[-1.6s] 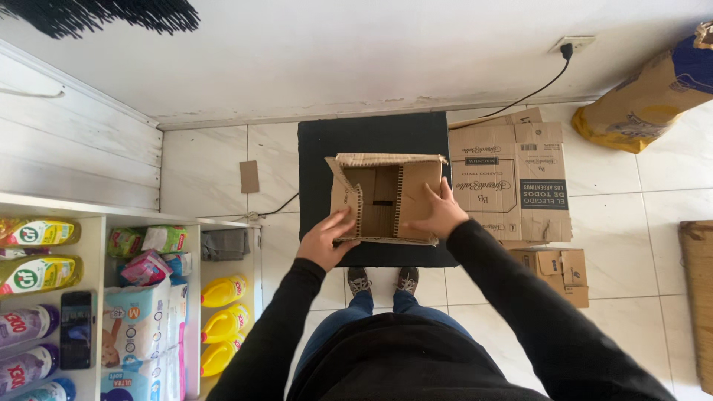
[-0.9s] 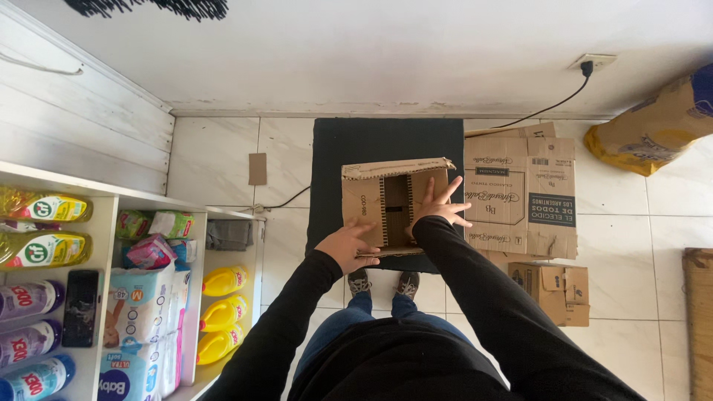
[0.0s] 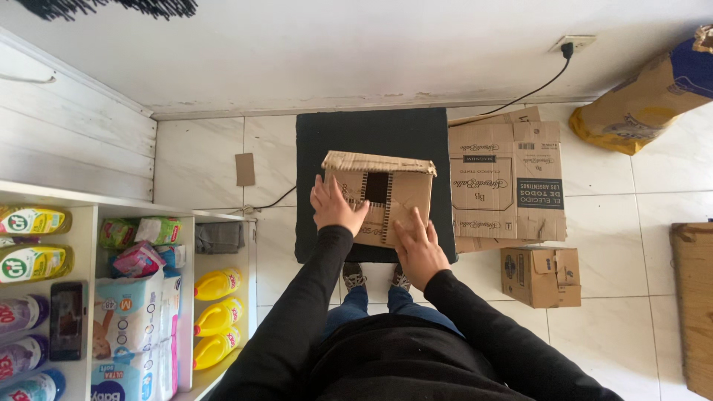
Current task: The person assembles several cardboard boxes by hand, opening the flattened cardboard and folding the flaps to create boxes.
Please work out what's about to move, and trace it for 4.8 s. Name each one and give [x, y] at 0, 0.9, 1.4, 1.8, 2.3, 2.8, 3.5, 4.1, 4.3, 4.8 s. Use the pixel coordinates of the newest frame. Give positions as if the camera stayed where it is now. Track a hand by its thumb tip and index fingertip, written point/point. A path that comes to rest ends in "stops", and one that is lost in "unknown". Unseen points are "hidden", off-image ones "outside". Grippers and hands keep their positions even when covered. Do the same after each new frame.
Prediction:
small cardboard box with perforated flaps: [379, 200] [378, 201] [381, 199] [390, 204] [391, 204] [470, 233] [564, 318] [565, 287] stops
left hand: [366, 204]/[332, 178] [326, 171]/[319, 163] [331, 174]/[328, 169] [363, 181]/[357, 158] [353, 194]/[329, 182] [469, 203]/[442, 185] [572, 295]/[566, 268] [565, 267]/[570, 248] stops
right hand: [398, 246]/[395, 223] [394, 197]/[369, 180] [399, 195]/[382, 185] [417, 194]/[435, 166] [450, 188]/[447, 200] [535, 259]/[534, 263] [646, 367]/[626, 371] [612, 310]/[601, 322] [608, 309]/[602, 322] [584, 307]/[582, 323]

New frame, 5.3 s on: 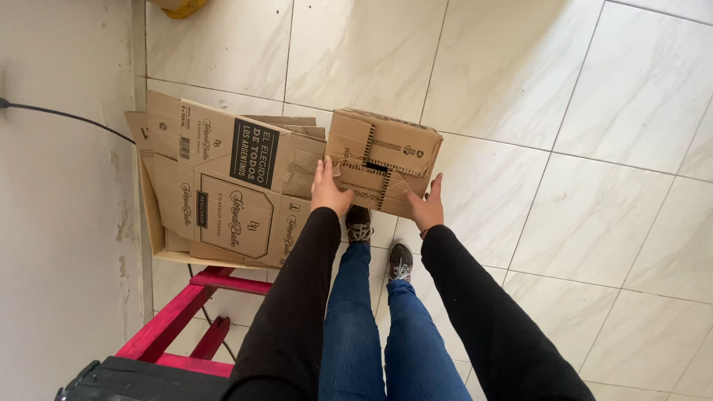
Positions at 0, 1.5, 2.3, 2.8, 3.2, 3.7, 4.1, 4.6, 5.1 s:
small cardboard box with perforated flaps: [381, 164] [366, 138] stops
Viñas de Balbo cardboard box: [230, 179] [230, 179] [230, 179] [225, 181] [204, 191] [160, 255] outside outside outside
left hand: [348, 190]/[326, 158] outside [188, 271]/[169, 260] [250, 244]/[240, 241] [250, 261]/[244, 259] [187, 381]/[125, 356] outside outside outside
right hand: [405, 190]/[439, 173] [228, 352]/[223, 298] [246, 191]/[255, 155] [277, 146]/[275, 116] [227, 148]/[232, 137] [161, 208]/[149, 180] outside outside outside

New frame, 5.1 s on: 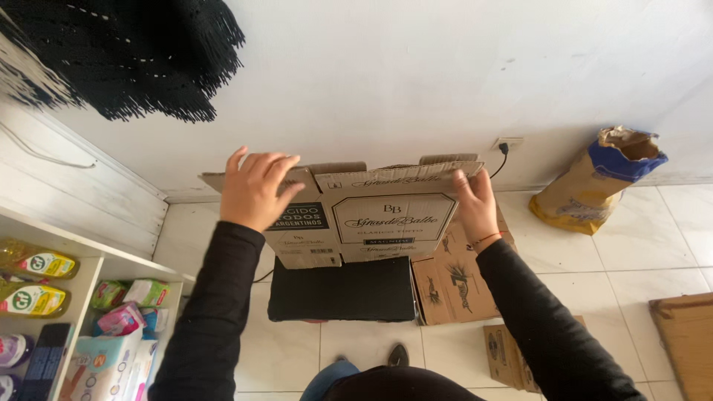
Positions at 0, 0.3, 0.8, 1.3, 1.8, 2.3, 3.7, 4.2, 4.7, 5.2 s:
Viñas de Balbo cardboard box: [356, 214] [354, 211] [348, 215] [361, 183] [355, 196] [343, 237] [349, 217] stops
left hand: [300, 186]/[298, 162] [327, 191]/[317, 172] [331, 206]/[326, 207] [313, 205]/[309, 205] [314, 209]/[288, 202] [312, 211]/[300, 207] [320, 190]/[296, 173] [286, 172]/[277, 167] [332, 203]/[320, 170] [324, 194]/[300, 172]
right hand: [461, 177]/[466, 168] [484, 175]/[469, 165] [456, 199]/[450, 173] [439, 171]/[445, 159] [435, 194]/[453, 161] [416, 221]/[409, 197] [369, 200]/[360, 165] [382, 187]/[376, 178] [376, 206]/[422, 176] [403, 199]/[405, 171]

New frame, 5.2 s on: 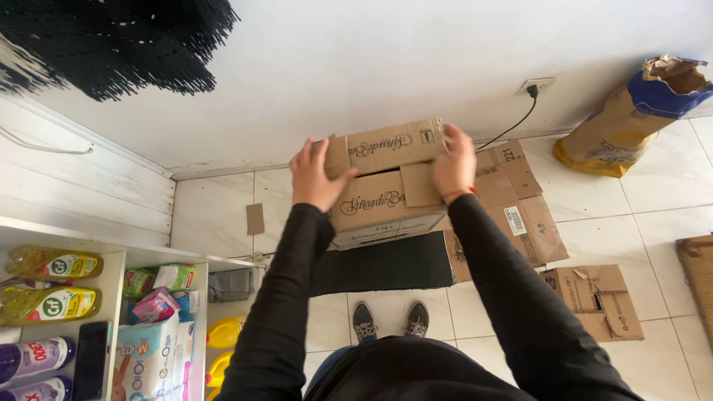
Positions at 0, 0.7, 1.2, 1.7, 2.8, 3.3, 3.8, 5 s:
Viñas de Balbo cardboard box: [381, 182] [387, 116] [379, 166] [373, 171] [381, 172] [353, 157] [371, 174] [365, 191]
left hand: [357, 165]/[324, 141] [261, 127]/[285, 129] [288, 176]/[294, 171] [309, 167]/[297, 148] [349, 187]/[342, 156] [369, 192]/[341, 173] [360, 230]/[356, 188] [432, 208]/[423, 178]
right hand: [444, 162]/[445, 130] [484, 122]/[454, 123] [464, 163]/[450, 155] [464, 136]/[468, 108] [426, 96]/[438, 69] [405, 209]/[414, 175] [437, 161]/[449, 114] [451, 218]/[432, 148]

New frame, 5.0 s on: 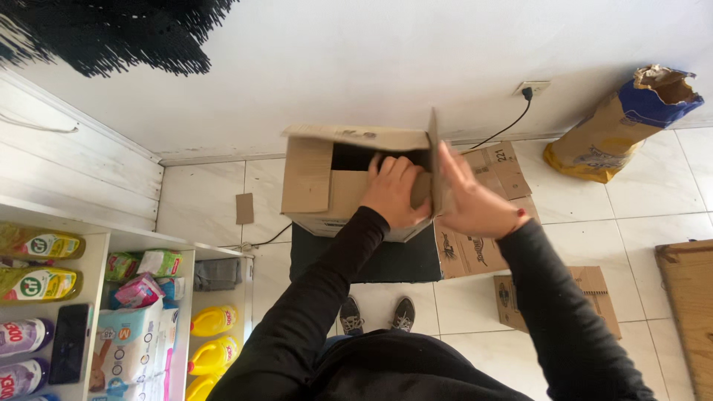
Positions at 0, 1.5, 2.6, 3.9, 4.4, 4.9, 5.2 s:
Viñas de Balbo cardboard box: [362, 180] [357, 177] [370, 177] [371, 189] [371, 191] [379, 189] [380, 188]
left hand: [428, 201]/[420, 170] [440, 211]/[423, 201] [345, 150]/[320, 109] [312, 182]/[334, 172] [329, 184]/[340, 175] [341, 189]/[336, 161] [307, 155]/[297, 154]
right hand: [447, 211]/[431, 140] [392, 159]/[413, 166] [344, 166]/[361, 123] [370, 133]/[367, 126] [361, 142]/[360, 130] [405, 179]/[444, 136] [454, 167]/[456, 159]

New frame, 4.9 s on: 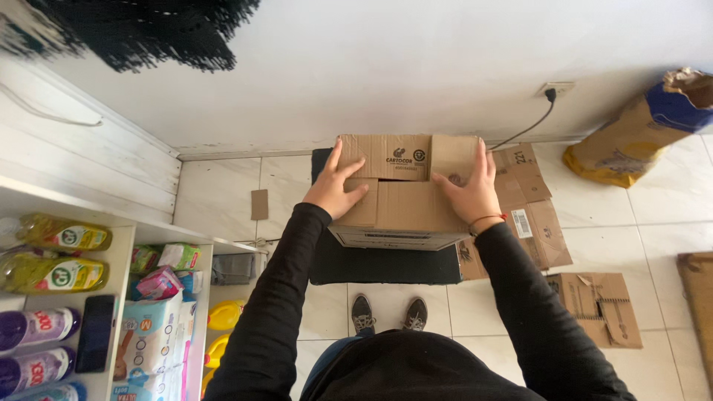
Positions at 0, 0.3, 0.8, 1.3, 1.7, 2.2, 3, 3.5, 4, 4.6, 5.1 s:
Viñas de Balbo cardboard box: [404, 189] [406, 189] [458, 201] [622, 348] [590, 366] [522, 328] [520, 335] [530, 328] [524, 329] [510, 326] [499, 322]
left hand: [367, 188]/[362, 160] [334, 154]/[322, 152] [400, 154]/[383, 160] [585, 274]/[567, 259] [578, 313]/[563, 297] [510, 295]/[521, 279] [528, 305]/[524, 287] [526, 301]/[530, 280] [523, 304]/[526, 285] [506, 305]/[515, 285] [496, 306]/[499, 280]
right hand: [432, 180]/[474, 137] [482, 169]/[483, 161] [538, 224]/[534, 211] outside outside [528, 349]/[540, 368] [541, 365]/[526, 376] [543, 356]/[535, 368] [540, 357]/[534, 368] [506, 349]/[522, 368] [496, 343]/[502, 358]

